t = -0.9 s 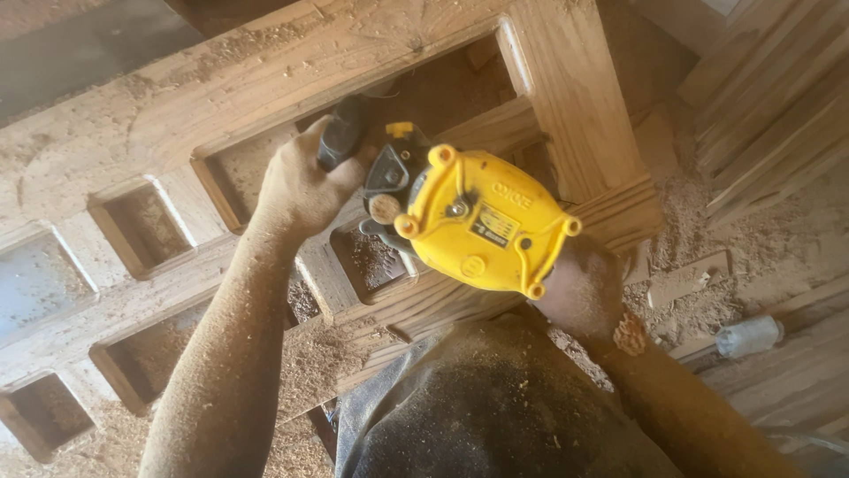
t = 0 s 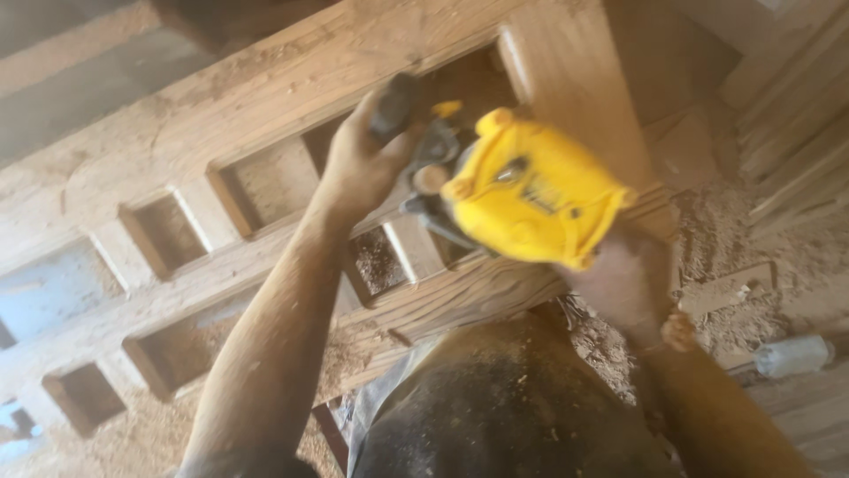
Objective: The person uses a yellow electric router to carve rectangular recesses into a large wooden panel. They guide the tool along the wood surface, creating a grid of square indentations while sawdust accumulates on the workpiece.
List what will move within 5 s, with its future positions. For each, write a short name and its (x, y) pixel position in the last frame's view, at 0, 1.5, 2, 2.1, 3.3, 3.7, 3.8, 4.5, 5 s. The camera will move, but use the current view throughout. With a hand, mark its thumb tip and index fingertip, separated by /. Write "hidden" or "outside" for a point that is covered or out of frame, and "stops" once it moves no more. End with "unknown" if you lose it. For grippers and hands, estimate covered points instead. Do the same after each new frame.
yellow electric router: (528, 189) (631, 138) (651, 204) (653, 210) (527, 280) (479, 296) (479, 296) (487, 294) (450, 226)
left hand: (421, 131)/(404, 91) (513, 85)/(500, 50) (545, 140)/(538, 122) (547, 144)/(540, 129) (432, 222)/(429, 198) (399, 238)/(388, 220) (399, 238)/(388, 219) (396, 233)/(382, 220) (368, 169)/(358, 155)
right hand: (550, 242)/(570, 222) (628, 213)/(669, 177) (637, 269)/(673, 234) (638, 274)/(675, 239) (552, 328)/(574, 299) (516, 346)/(546, 294) (515, 346)/(547, 293) (515, 331)/(537, 314) (495, 272)/(521, 248)

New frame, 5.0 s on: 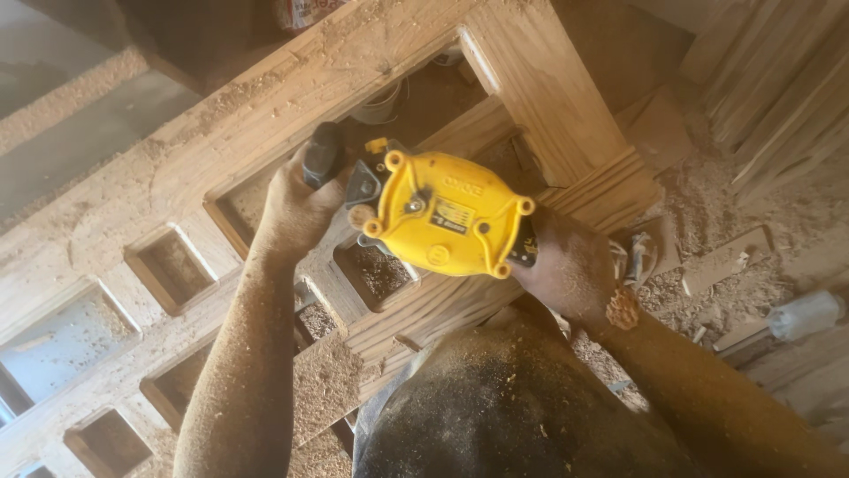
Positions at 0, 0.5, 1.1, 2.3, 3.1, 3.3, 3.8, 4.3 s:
yellow electric router: (443, 212) (414, 222) (507, 161) (577, 116) (632, 184) (634, 181) (514, 256) (481, 268)
left hand: (358, 169)/(347, 161) (351, 155)/(349, 147) (432, 120)/(425, 109) (495, 61)/(488, 61) (531, 131)/(517, 111) (529, 132)/(514, 113) (425, 208)/(418, 185) (396, 227)/(386, 213)
right hand: (493, 250)/(514, 224) (496, 258)/(521, 204) (546, 209)/(565, 178) (605, 189)/(620, 163) (630, 253)/(653, 227) (628, 258)/(654, 231) (550, 299)/(564, 286) (512, 331)/(545, 284)

